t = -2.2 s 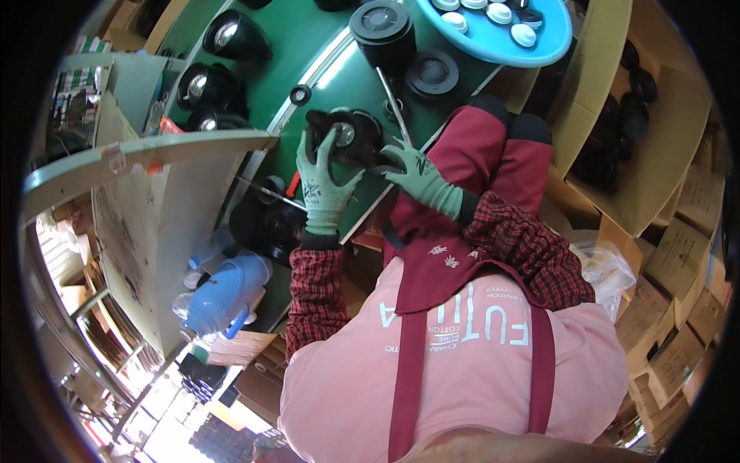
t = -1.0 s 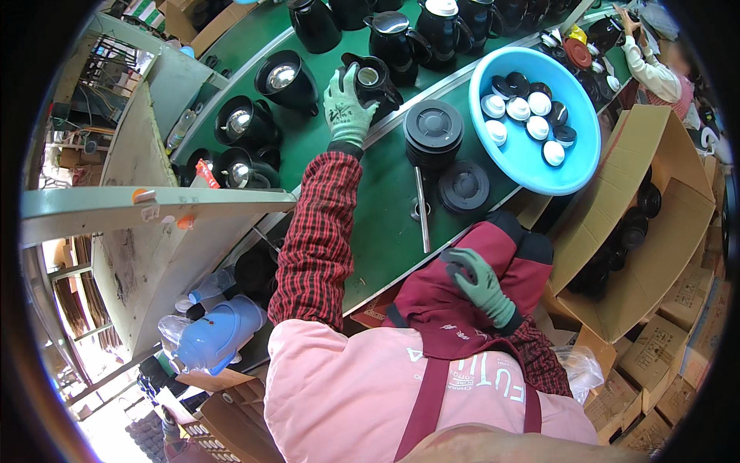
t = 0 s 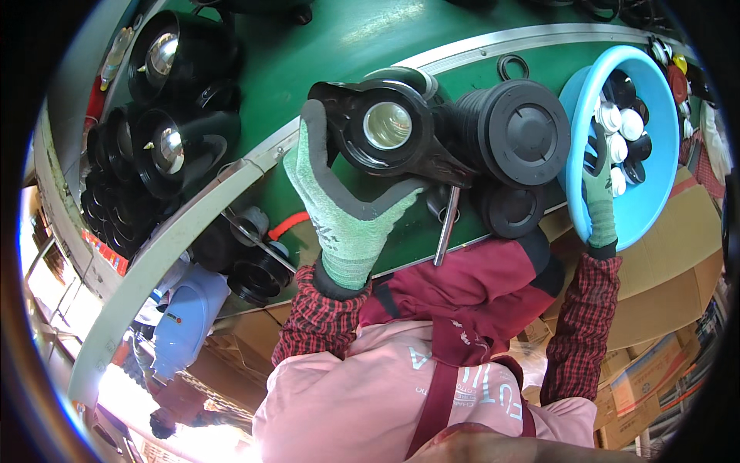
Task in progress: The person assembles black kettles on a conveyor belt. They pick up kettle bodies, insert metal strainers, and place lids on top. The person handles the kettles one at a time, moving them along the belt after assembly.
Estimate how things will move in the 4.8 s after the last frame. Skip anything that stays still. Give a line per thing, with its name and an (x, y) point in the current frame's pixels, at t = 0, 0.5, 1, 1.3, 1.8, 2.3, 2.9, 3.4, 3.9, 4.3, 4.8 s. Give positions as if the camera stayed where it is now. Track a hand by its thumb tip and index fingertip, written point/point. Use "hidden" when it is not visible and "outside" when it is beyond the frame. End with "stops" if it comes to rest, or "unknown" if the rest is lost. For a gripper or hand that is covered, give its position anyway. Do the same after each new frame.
black kettle: (387, 125) (380, 151) (381, 143) (381, 143) (377, 130) (375, 123) (377, 125) (384, 118) (376, 121) stops
black and white kettle lid: (602, 150) (627, 163) (393, 291) (321, 200) (358, 110) (361, 103) (368, 113) (383, 123) (379, 122) (388, 132) (388, 146)
left hand: (423, 184)/(308, 110) (396, 202)/(332, 142) (396, 327)/(388, 267) (357, 261)/(303, 176) (348, 158)/(379, 69) (365, 146)/(360, 56) (359, 154)/(358, 64) (352, 156)/(381, 69) (354, 150)/(374, 59) (361, 154)/(373, 65) (337, 158)/(384, 64)
right hand: (572, 164)/(589, 135) (609, 175)/(628, 158) (436, 334)/(404, 252) (413, 232)/(447, 175) (381, 156)/(402, 120) (380, 155)/(401, 115) (378, 154)/(400, 114) (384, 154)/(405, 113) (379, 152)/(403, 112) stops

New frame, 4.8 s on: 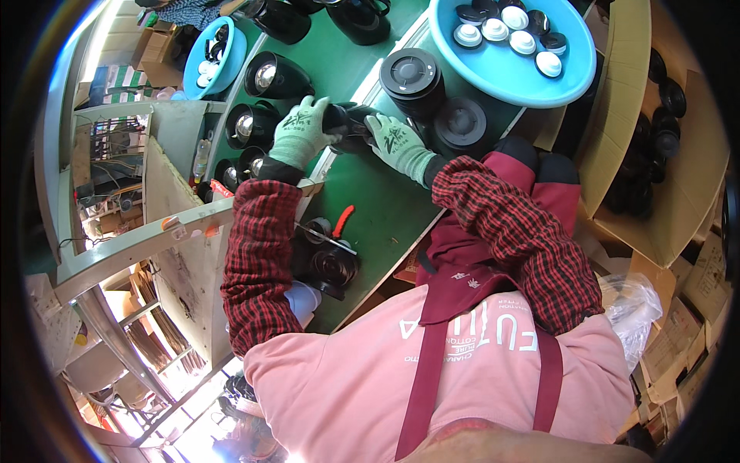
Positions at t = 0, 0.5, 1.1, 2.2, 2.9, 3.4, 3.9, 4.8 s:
black kettle: (353, 127) (356, 129) (353, 136) (335, 52) stops
black kettle: (276, 76) (276, 76) (276, 76) (276, 76) (308, 137) (509, 175) (548, 230) (532, 228)
black and white kettle lid: (336, 119) (346, 120) (341, 130) (314, 34) stops
left hand: (333, 145)/(330, 96) (331, 148)/(343, 103) (339, 151)/(345, 106) (334, 90)/(308, 62) (327, 169)/(329, 148) (423, 210)/(413, 178) (518, 263)/(510, 201) (490, 204)/(505, 182)
right hand: (370, 147)/(370, 120) (366, 146)/(368, 122) (371, 145)/(366, 124) (455, 183)/(444, 164) (434, 202)/(420, 165) (553, 201)/(554, 173) (569, 238)/(555, 207) (564, 257)/(575, 235)

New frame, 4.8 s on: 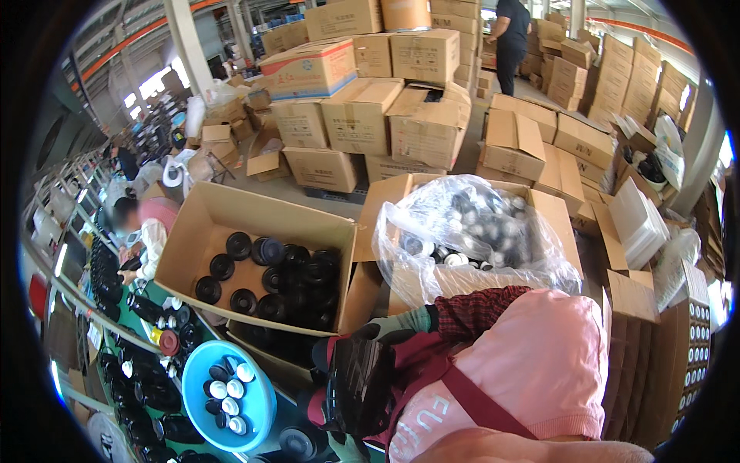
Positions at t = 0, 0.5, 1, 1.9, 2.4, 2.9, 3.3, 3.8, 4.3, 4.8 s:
black kettle: (361, 384) (351, 424) outside (340, 456) (322, 437) (322, 429) (331, 422) (328, 431) (324, 426) (323, 416)
black round base cap: (296, 446) (296, 446) (300, 444) (300, 419) (300, 396) (312, 384) (322, 375) hidden hidden hidden
left hand: (347, 426)/(333, 413) (385, 451)/(368, 439) (413, 458)/(394, 458) outside/(353, 459) (326, 442)/(304, 433) (319, 440)/(297, 430) (320, 440)/(300, 430) stops
right hand: (369, 353)/(349, 349) (360, 385)/(328, 387) (317, 449)/(275, 440) (352, 444)/(298, 431) (311, 418)/(274, 397) (311, 413)/(274, 396) (310, 405)/(279, 392) (308, 402)/(280, 392) (310, 391)/(284, 386) (306, 372)/(286, 375)

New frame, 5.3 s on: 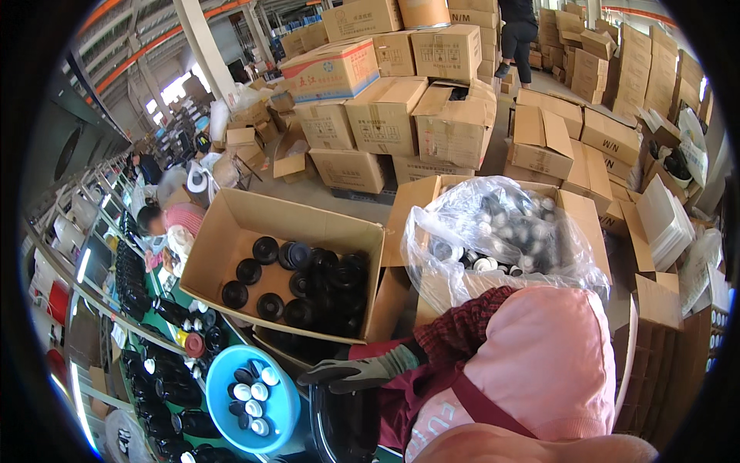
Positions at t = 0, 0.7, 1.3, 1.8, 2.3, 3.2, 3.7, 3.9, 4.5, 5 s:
black kettle: (343, 419) (303, 369) (347, 378) (363, 374) (373, 394) (361, 404) (374, 406) (381, 391) (403, 443) (378, 401)
metal T-handle wrench: hidden hidden hidden hidden hidden hidden hidden hidden outside (328, 428)
left hand: (339, 433)/(323, 423) (321, 426)/(259, 423) (368, 393)/(326, 394) (389, 415)/(361, 414) (392, 408)/(349, 399) (373, 401)/(346, 390) (376, 406)/(352, 396) (389, 406)/(357, 394) (401, 449)/(386, 449) (329, 458)/(296, 451)
right hand: (338, 367)/(318, 368) (327, 378)/(311, 364) (358, 368)/(339, 344) (349, 339)/(339, 334) (353, 392)/(351, 390) (509, 51)/(514, 50) (438, 78)/(436, 66) (374, 244)/(358, 240) outside (331, 415)/(319, 413)

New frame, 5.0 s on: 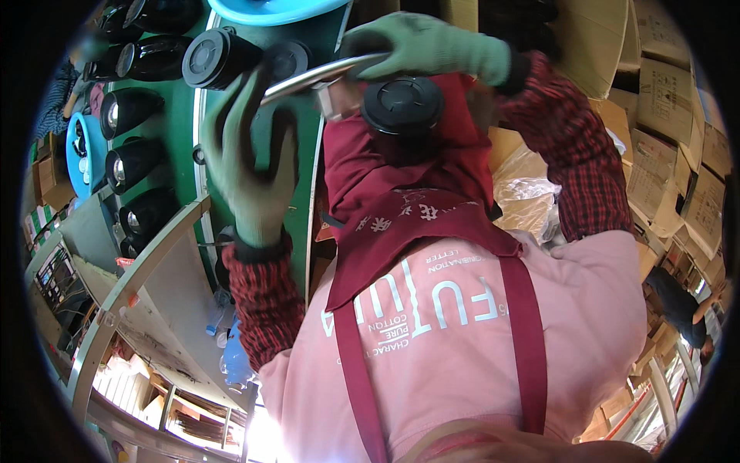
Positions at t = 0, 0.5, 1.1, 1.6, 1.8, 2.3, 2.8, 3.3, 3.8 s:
black round base cap: (402, 104) (402, 104) (385, 112) (387, 103) (383, 108) (376, 120) (368, 132) (376, 126) (391, 126)
metal T-handle wrench: (331, 81) (405, 78) (370, 90) (369, 75) (339, 84) (344, 89) (351, 95) (358, 102) (388, 101)
left hand: (282, 123)/(263, 78) (381, 83)/(386, 59) (348, 91)/(347, 71) (364, 30)/(372, 21) (339, 41)/(347, 36) (353, 133)/(361, 114) (359, 127)/(361, 115) (341, 106)/(355, 84) (366, 98)/(390, 81)
right hand: (358, 78)/(348, 54) (420, 88)/(410, 55) (380, 62)/(368, 63) (364, 38)/(359, 27) (321, 54)/(311, 47) (303, 74)/(306, 72) (312, 76)/(316, 72) (355, 85)/(378, 82) (397, 103)/(420, 92)

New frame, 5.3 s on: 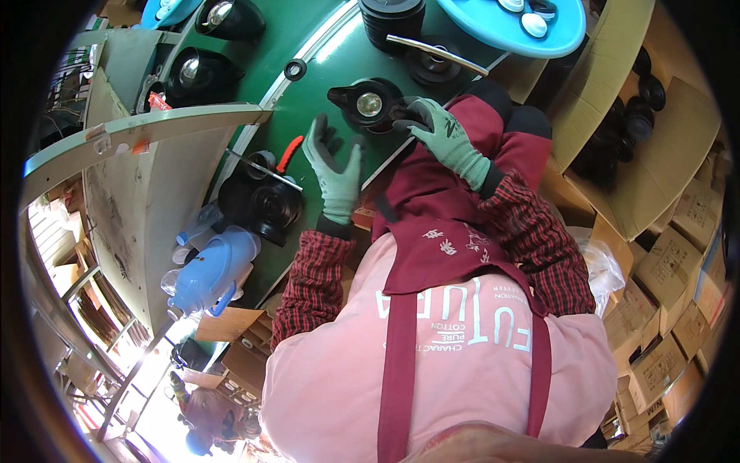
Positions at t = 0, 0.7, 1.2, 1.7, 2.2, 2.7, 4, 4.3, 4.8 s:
black kettle: (370, 105) (358, 114) (368, 103) (368, 103) (355, 111) (293, 6) outside stops
black kettle: (230, 19) (230, 19) (230, 19) (230, 19) (230, 19) (230, 19) (368, 121) (428, 128) (412, 130)
black and white kettle lid: (533, 24) (533, 24) (533, 24) (503, 13) (349, 107) outside outside stops
left hand: (359, 141)/(320, 117) (384, 136)/(375, 111) (366, 143)/(347, 99) (357, 146)/(317, 115) (382, 117)/(336, 83) (302, 16)/outside (337, 162)/(353, 138) (351, 157)/(364, 140) (424, 110)/(429, 92)
right hand: (403, 128)/(407, 101) (369, 96)/(369, 78) (504, 19)/(516, 3) (501, 13)/outside (350, 121)/(340, 92) (500, 118)/(500, 99) (398, 164)/(379, 142) (478, 163)/(487, 127) (493, 158)/(495, 125)

